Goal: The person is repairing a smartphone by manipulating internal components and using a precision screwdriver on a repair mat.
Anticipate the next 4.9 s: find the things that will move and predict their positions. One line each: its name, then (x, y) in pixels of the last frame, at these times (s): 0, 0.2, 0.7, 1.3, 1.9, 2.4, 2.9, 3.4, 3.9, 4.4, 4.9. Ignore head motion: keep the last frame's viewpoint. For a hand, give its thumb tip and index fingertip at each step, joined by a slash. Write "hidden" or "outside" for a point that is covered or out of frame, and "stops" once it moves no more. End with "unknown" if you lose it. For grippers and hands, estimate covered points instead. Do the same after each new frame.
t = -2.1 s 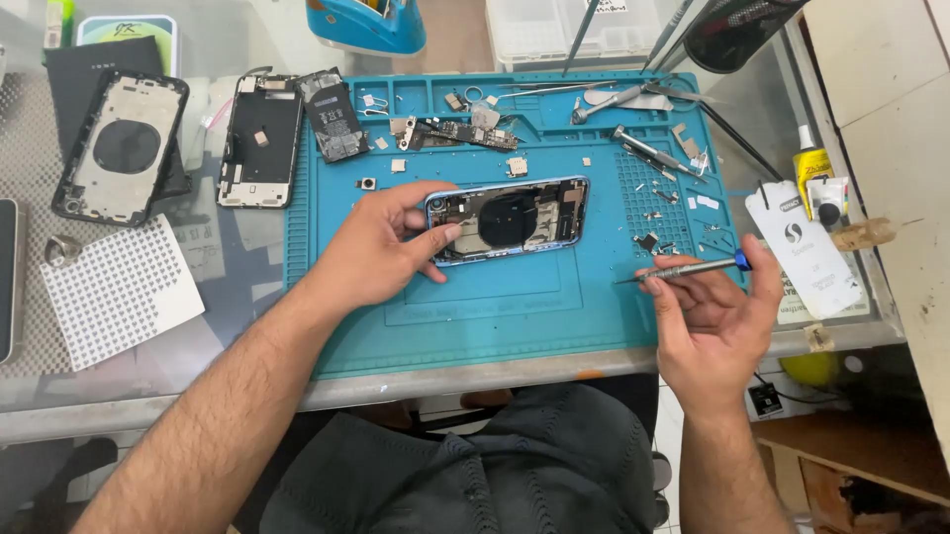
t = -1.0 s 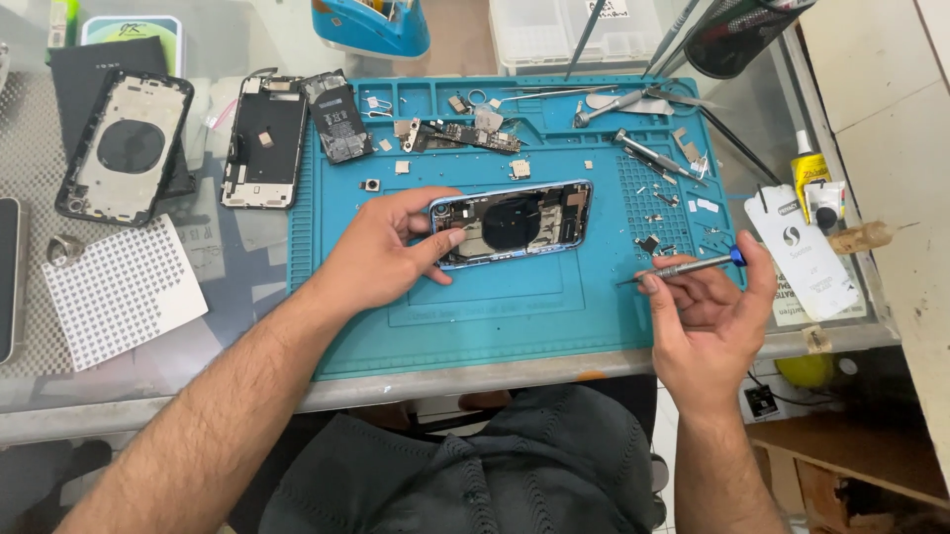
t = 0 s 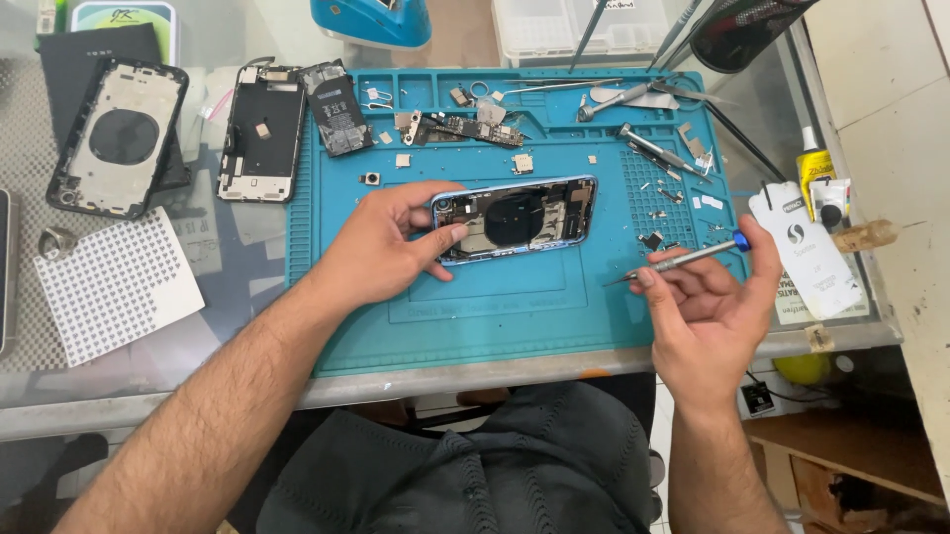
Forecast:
precision screwdriver with blue cap: (687, 258) (664, 249) (657, 248) (651, 256) (683, 241) (699, 241) (687, 251) (703, 245) (680, 236) (629, 225) (633, 233)
right hand: (649, 273)/(742, 220) (628, 262)/(711, 207) (623, 263)/(700, 208) (616, 274)/(692, 222) (644, 255)/(686, 205) (665, 255)/(682, 227) (655, 259)/(671, 239) (670, 257)/(683, 234) (659, 251)/(662, 225) (607, 244)/(616, 214) (605, 249)/(616, 228)

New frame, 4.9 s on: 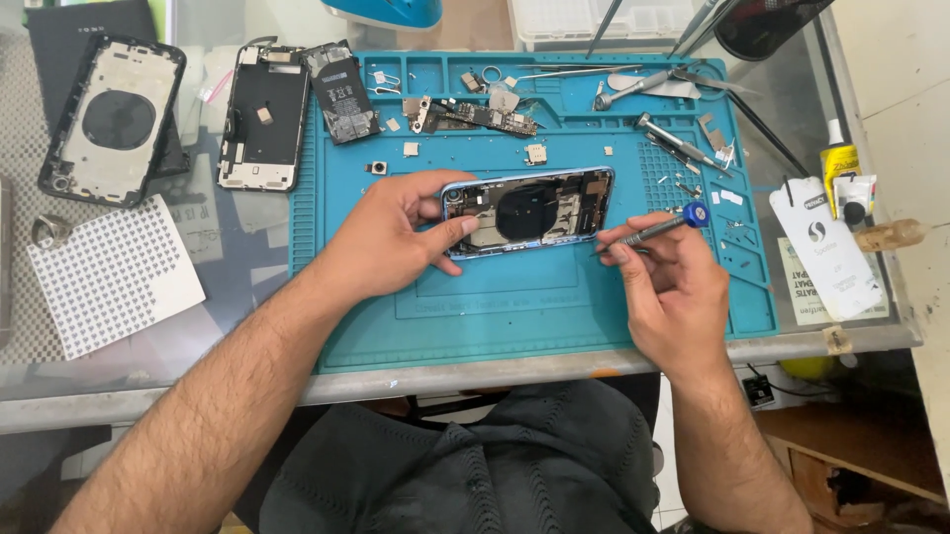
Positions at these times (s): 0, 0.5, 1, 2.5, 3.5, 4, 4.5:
precision screwdriver with blue cap: (652, 231) (649, 233) (654, 235) (505, 211) (493, 210) (488, 210) (486, 205)
right hand: (621, 247)/(634, 225) (621, 251)/(631, 229) (626, 248)/(636, 225) (486, 241)/(525, 160) (473, 241)/(505, 163) (467, 237)/(497, 167) (475, 233)/(489, 163)

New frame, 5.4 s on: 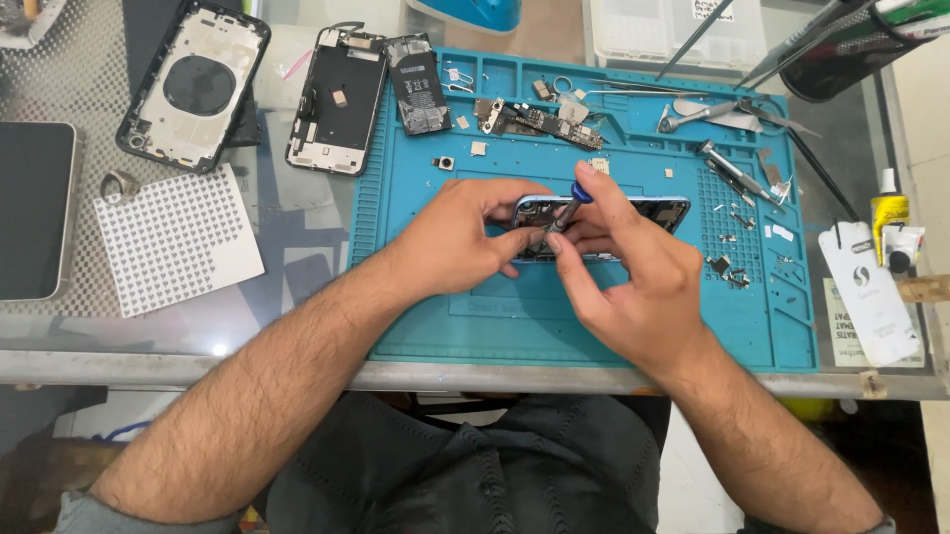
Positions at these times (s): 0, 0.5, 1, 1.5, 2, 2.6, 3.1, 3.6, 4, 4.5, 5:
right hand: (556, 234)/(583, 173) (565, 219)/(580, 173) (562, 218)/(583, 167) (572, 210)/(586, 164) (559, 225)/(591, 170) (563, 229)/(597, 173) (573, 223)/(605, 169) (560, 226)/(598, 166) (558, 227)/(595, 169) (553, 228)/(591, 169) (549, 231)/(578, 178)

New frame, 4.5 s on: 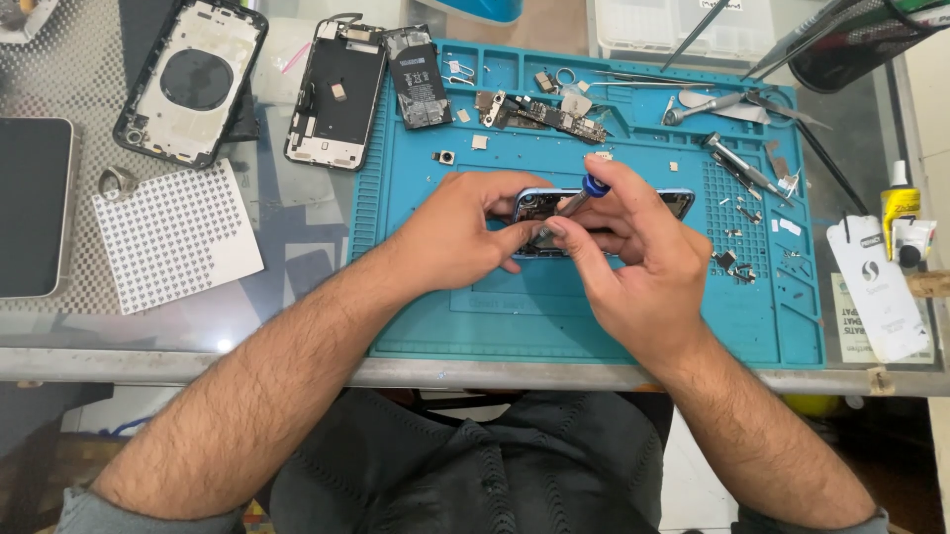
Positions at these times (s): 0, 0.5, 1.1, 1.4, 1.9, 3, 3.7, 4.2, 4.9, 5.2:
right hand: (554, 223)/(592, 162) (550, 226)/(579, 172) (549, 227)/(572, 177) (548, 227)/(570, 177) (545, 225)/(576, 174) (558, 220)/(581, 174) (560, 220)/(568, 173) stops

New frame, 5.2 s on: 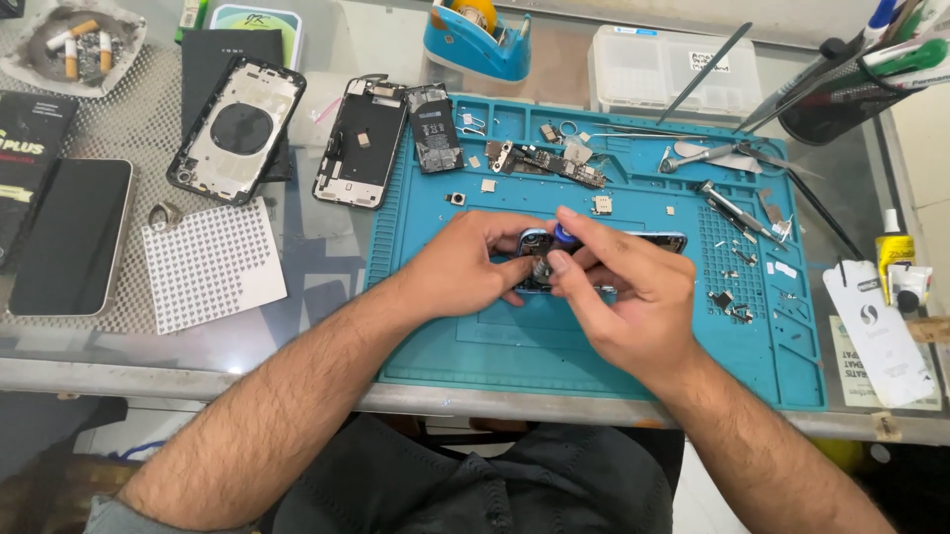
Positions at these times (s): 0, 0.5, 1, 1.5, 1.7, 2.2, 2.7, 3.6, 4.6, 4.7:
left hand: (543, 261)/(565, 228) (543, 260)/(572, 233) (541, 264)/(571, 246) (541, 266)/(576, 245) (539, 264)/(577, 243) (534, 265)/(576, 244) (533, 265)/(577, 245) (543, 264)/(572, 245) (532, 263)/(570, 258) (532, 264)/(575, 243)

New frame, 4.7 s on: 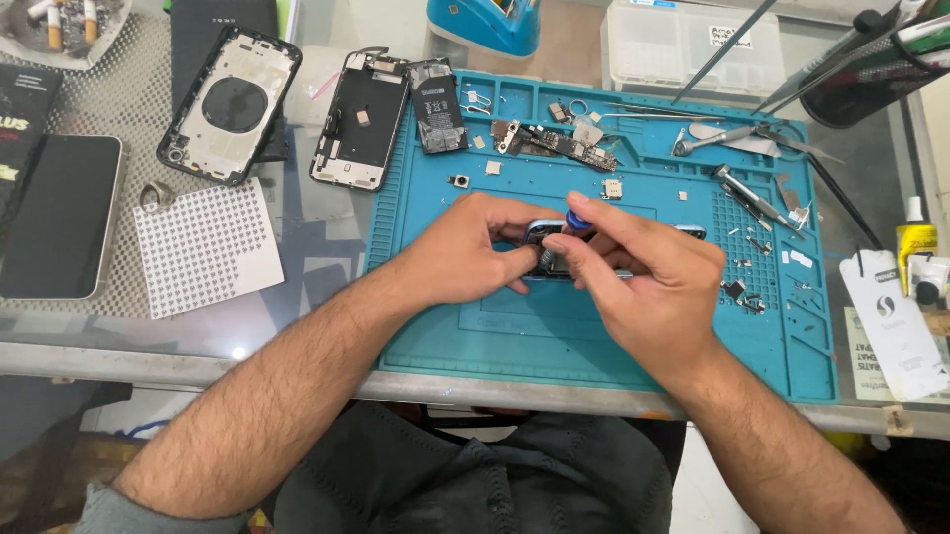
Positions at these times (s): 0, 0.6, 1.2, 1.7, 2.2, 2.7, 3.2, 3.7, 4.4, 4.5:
precision screwdriver with blue cap: (564, 237) (564, 237) (560, 238) (675, 232) (587, 304) (581, 305) (583, 303) (575, 306) (651, 295) (634, 299)
left hand: (539, 251)/(584, 228) (542, 250)/(585, 233) (544, 248)/(581, 243) (534, 244)/(578, 214) (536, 247)/(569, 211) (539, 258)/(571, 219) stops
right hand: (553, 240)/(575, 202) (552, 242)/(575, 202) (561, 239)/(576, 203) (694, 228)/(723, 171) (578, 300)/(568, 284) (568, 306)/(564, 284) (569, 301)/(563, 282) (561, 309)/(554, 287) (654, 290)/(629, 294) (629, 295)/(615, 295)

